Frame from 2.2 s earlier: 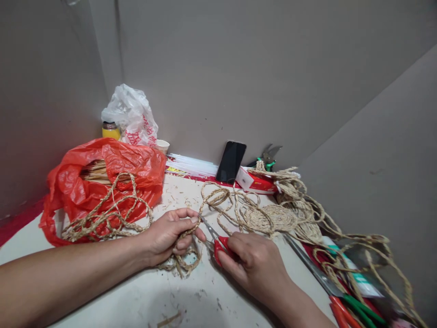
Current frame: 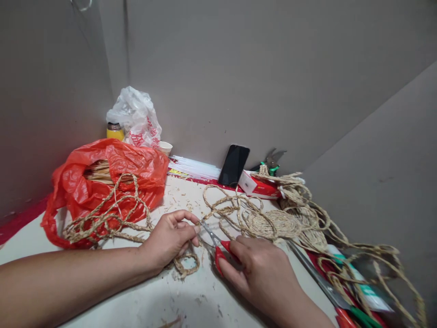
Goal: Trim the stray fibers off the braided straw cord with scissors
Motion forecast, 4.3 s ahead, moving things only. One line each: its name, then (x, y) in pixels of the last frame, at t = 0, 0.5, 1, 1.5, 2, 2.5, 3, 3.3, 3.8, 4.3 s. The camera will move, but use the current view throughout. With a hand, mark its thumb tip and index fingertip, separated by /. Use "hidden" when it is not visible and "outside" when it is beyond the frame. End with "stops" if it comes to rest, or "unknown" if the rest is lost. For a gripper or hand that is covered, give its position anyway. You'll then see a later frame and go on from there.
small red-handled scissors: (217, 243) (226, 237) (210, 248) (213, 259) (209, 258) (204, 234) (218, 255) (234, 248) (244, 233) (282, 226)
braided straw cord: (199, 226) (198, 224) (210, 243) (207, 245) (210, 248) (197, 233) (209, 240) (208, 235) (213, 244) (221, 241)
left hand: (204, 226)/(198, 224) (203, 224)/(197, 223) (218, 243)/(211, 244) (217, 238)/(208, 245) (221, 251)/(212, 251) (209, 227)/(206, 229) (219, 248)/(217, 243) (217, 251)/(221, 230) (212, 258)/(224, 228) (211, 252)/(217, 238)
right hand: (223, 254)/(233, 263) (229, 245)/(240, 265) (218, 265)/(228, 278) (211, 267)/(220, 281) (207, 270)/(216, 279) (237, 239)/(229, 238) (224, 264)/(218, 278) (228, 268)/(226, 273) (230, 237)/(225, 243) (262, 223)/(263, 234)

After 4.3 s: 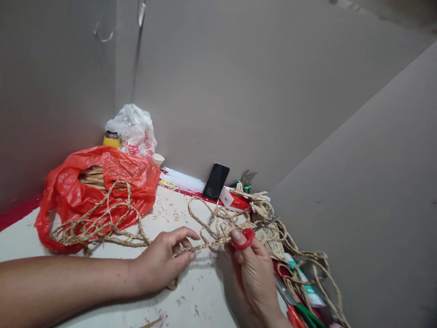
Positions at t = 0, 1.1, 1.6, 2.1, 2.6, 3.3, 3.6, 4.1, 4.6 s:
small red-handled scissors: (250, 233) (237, 233) (233, 230) (203, 251) (200, 254) (203, 251) (201, 251) (206, 246) (201, 252)
braided straw cord: (203, 246) (207, 259) (193, 235) (189, 233) (188, 235) (188, 233) (188, 233) (188, 234) (187, 230)
left hand: (195, 255)/(200, 243) (209, 277)/(201, 266) (194, 244)/(194, 236) (190, 235)/(190, 229) (189, 237)/(190, 231) (189, 236)/(191, 230) (189, 236)/(190, 229) (190, 238)/(192, 230) (191, 232)/(187, 231)
right hand: (236, 230)/(237, 240) (224, 233)/(225, 244) (223, 232)/(231, 254) (206, 258)/(214, 266) (202, 260)/(210, 271) (206, 257)/(212, 272) (205, 259)/(212, 271) (209, 252)/(215, 267) (204, 259)/(212, 269)

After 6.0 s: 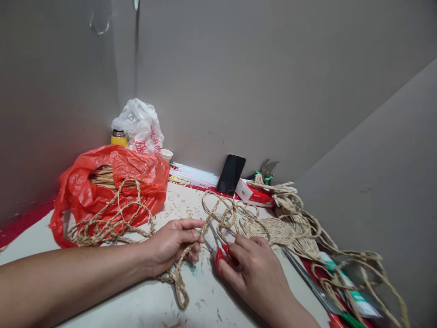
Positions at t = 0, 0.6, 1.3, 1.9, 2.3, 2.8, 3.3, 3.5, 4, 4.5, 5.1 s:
small red-handled scissors: (221, 245) (222, 251) (224, 259) (233, 249) (245, 264) (226, 255) (230, 254) (226, 259) (235, 241) (254, 234) (248, 233)
braided straw cord: (203, 230) (202, 229) (198, 229) (205, 232) (201, 228) (205, 235) (205, 236) (204, 237) (207, 238) (221, 258) (219, 251)
left hand: (202, 237)/(205, 226) (206, 236)/(203, 226) (201, 234)/(199, 214) (209, 235)/(210, 236) (208, 233)/(200, 229) (211, 242)/(207, 234) (213, 242)/(207, 235) (214, 242)/(206, 235) (214, 244)/(208, 236) (225, 274)/(216, 266) (217, 257)/(218, 260)
right hand: (224, 255)/(230, 266) (225, 260)/(236, 275) (214, 270)/(241, 290) (222, 255)/(248, 278) (244, 274)/(264, 291) (231, 269)/(246, 282) (236, 266)/(249, 280) (231, 275)/(243, 283) (226, 248)/(238, 274) (242, 232)/(247, 253) (235, 238)/(250, 252)

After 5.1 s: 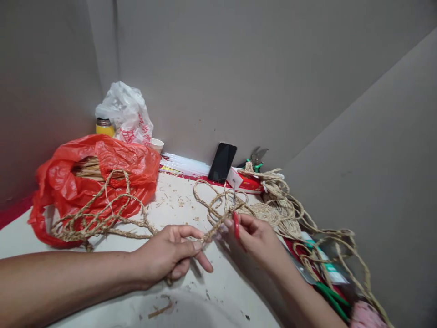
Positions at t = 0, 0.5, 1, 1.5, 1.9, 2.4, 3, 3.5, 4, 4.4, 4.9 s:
small red-handled scissors: (236, 219) (220, 247) (215, 241) (214, 239) (213, 239) (216, 240) (213, 240) (216, 244) (222, 236) (225, 247) (218, 249)
braided straw cord: (208, 237) (195, 223) (196, 224) (195, 222) (194, 223) (195, 221) (194, 223) (195, 222) (196, 223) (197, 227) (195, 229)
left hand: (205, 243)/(206, 245) (196, 227)/(193, 223) (198, 229)/(194, 224) (196, 228)/(192, 224) (195, 227)/(192, 223) (195, 226)/(193, 223) (195, 228)/(193, 224) (195, 228)/(194, 225) (195, 225)/(196, 223) (202, 232)/(196, 228) (198, 232)/(193, 229)
right hand: (223, 224)/(237, 236) (228, 262)/(238, 260) (220, 255)/(228, 251) (219, 252)/(230, 262) (219, 249)/(230, 260) (222, 253)/(232, 259) (222, 250)/(232, 263) (223, 253)/(234, 264) (228, 247)/(239, 262) (233, 260)/(248, 273) (227, 260)/(240, 274)

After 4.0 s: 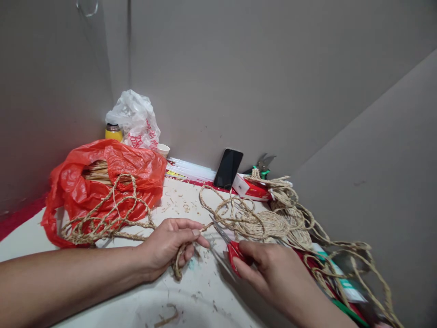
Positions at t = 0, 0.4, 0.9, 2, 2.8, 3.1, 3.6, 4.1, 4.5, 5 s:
small red-handled scissors: (229, 244) (233, 256) (225, 257) (224, 259) (233, 257) (230, 262) (239, 259) (234, 237) (285, 231) (256, 222)
braided straw cord: (203, 230) (205, 234) (203, 236) (204, 237) (205, 237) (205, 237) (207, 238) (213, 250) (220, 253) (220, 250)
left hand: (202, 232)/(203, 230) (210, 239)/(203, 235) (206, 239)/(201, 235) (205, 241)/(203, 237) (205, 242)/(203, 238) (206, 243)/(204, 240) (207, 244)/(204, 240) (218, 256)/(211, 247) (222, 271)/(216, 266) (218, 255)/(224, 265)
right hand: (236, 256)/(248, 273) (241, 269)/(258, 284) (235, 270)/(249, 285) (232, 273)/(244, 280) (238, 271)/(254, 291) (238, 277)/(251, 288) (237, 268)/(257, 290) (224, 237)/(223, 260) (257, 231)/(260, 249) (237, 223)/(239, 239)

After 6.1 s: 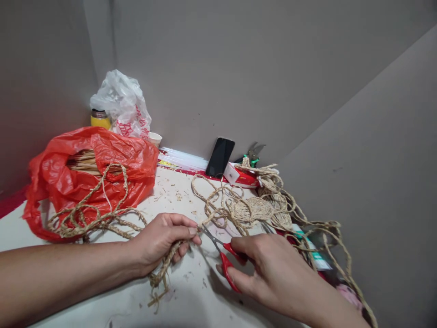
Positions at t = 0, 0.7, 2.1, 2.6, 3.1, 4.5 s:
left hand: (200, 233)/(197, 231) (193, 232)/(195, 229) (196, 227)/(193, 225) (199, 228)/(191, 219) (202, 231)/(192, 216) (196, 225)/(192, 212)
right hand: (233, 265)/(251, 275) (226, 262)/(241, 275) (236, 261)/(254, 276) (233, 267)/(251, 280) (228, 265)/(243, 277) (231, 265)/(253, 278)

